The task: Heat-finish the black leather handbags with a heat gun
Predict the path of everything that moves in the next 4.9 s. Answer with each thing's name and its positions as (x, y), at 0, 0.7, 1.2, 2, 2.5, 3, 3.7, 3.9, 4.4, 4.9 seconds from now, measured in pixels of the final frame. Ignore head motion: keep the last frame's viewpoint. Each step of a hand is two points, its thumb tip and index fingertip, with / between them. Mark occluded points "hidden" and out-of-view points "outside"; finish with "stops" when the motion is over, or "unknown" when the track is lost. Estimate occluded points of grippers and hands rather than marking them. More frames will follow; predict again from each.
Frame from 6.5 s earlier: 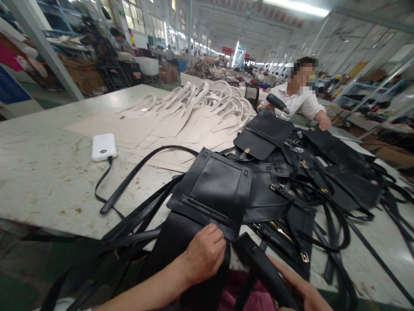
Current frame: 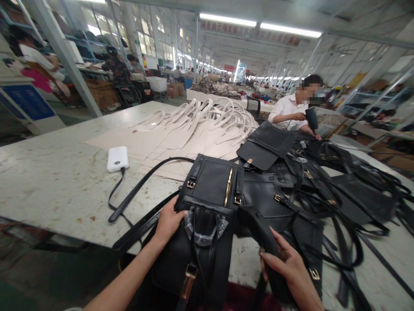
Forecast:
black heat gun: (267, 244) (266, 241) (207, 234) (272, 223) (274, 208) (266, 222) (261, 195) (273, 215) (246, 203) (253, 204)
black leather handbag: (206, 216) (205, 218) (202, 221) (198, 216) (200, 218) (205, 232) (211, 231) (217, 233) stops
left hand: (186, 212)/(186, 194) (187, 215)/(187, 200) (188, 225)/(192, 212) (225, 231)/(233, 206) (223, 236)/(234, 210) (232, 253)/(244, 241) (224, 228)/(232, 216) (219, 194)/(218, 183) (223, 200)/(223, 191) (226, 198)/(226, 192)
right hand: (266, 255)/(267, 230) (266, 259)/(269, 232) (208, 251)/(204, 214) (273, 228)/(273, 209) (270, 200)/(275, 190) (270, 235)/(263, 212) (255, 195)/(259, 178) (273, 224)/(276, 204) (243, 207)/(246, 188) (247, 207)/(250, 187)

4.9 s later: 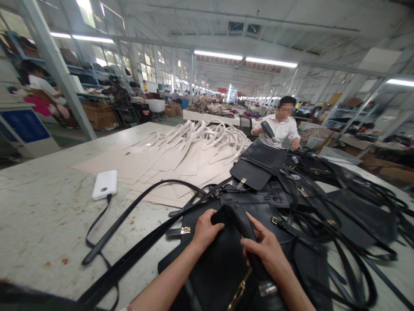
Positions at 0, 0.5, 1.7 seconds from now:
black heat gun: (247, 235) (248, 244) (300, 266)
left hand: (220, 225)/(220, 219) (219, 222)/(221, 220) (220, 217)/(220, 216)
right hand: (240, 240)/(244, 213) (248, 260)/(249, 229) (307, 278)/(300, 252)

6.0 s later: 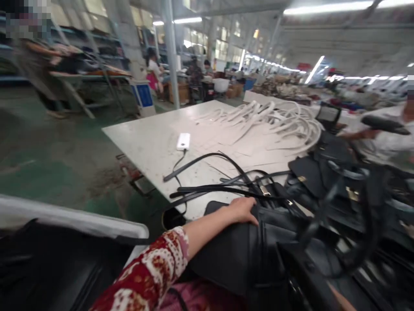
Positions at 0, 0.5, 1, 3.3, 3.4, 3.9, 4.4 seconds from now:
black heat gun: hidden hidden (311, 268) hidden (345, 289) (316, 281) (321, 275)
black leather handbag: (259, 246) (258, 227) (259, 222) (233, 204) stops
left hand: (261, 229)/(258, 207) (257, 199)/(259, 187) (255, 199)/(256, 187) (232, 182)/(235, 175) (249, 199)/(251, 190) (278, 240)/(283, 242) (280, 240)/(286, 238)

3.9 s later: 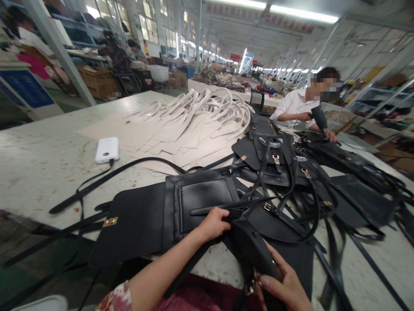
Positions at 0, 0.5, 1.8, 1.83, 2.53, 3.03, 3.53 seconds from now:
black heat gun: (257, 253) (259, 248) (266, 248) (265, 244) (257, 234) (257, 223) (257, 212)
left hand: (228, 228)/(233, 227) (229, 228)/(234, 223) (234, 252)/(240, 243) (234, 252)/(240, 243) (233, 251)/(240, 243) (226, 225)/(233, 216) (227, 236)/(226, 213)
right hand: (264, 274)/(259, 239) (264, 267)/(262, 232) (265, 250)/(258, 224) (264, 246)/(256, 222) (251, 232)/(252, 208) unknown

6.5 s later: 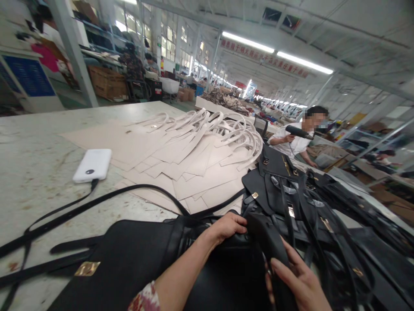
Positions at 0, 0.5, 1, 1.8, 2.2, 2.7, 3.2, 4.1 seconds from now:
black heat gun: (273, 249) (252, 265) (221, 289) (180, 263) (189, 275) (181, 286) (197, 279) hidden
black leather handbag: (178, 263) (175, 277) (163, 290) (155, 301) (153, 304) (156, 309) (159, 304) (176, 284)
left hand: (246, 235)/(254, 232) (249, 235)/(255, 221) (166, 237)/(171, 231) (162, 239)/(171, 230) (167, 230)/(174, 229) (165, 236)/(173, 230) (165, 236)/(172, 231) (179, 224)/(178, 226)

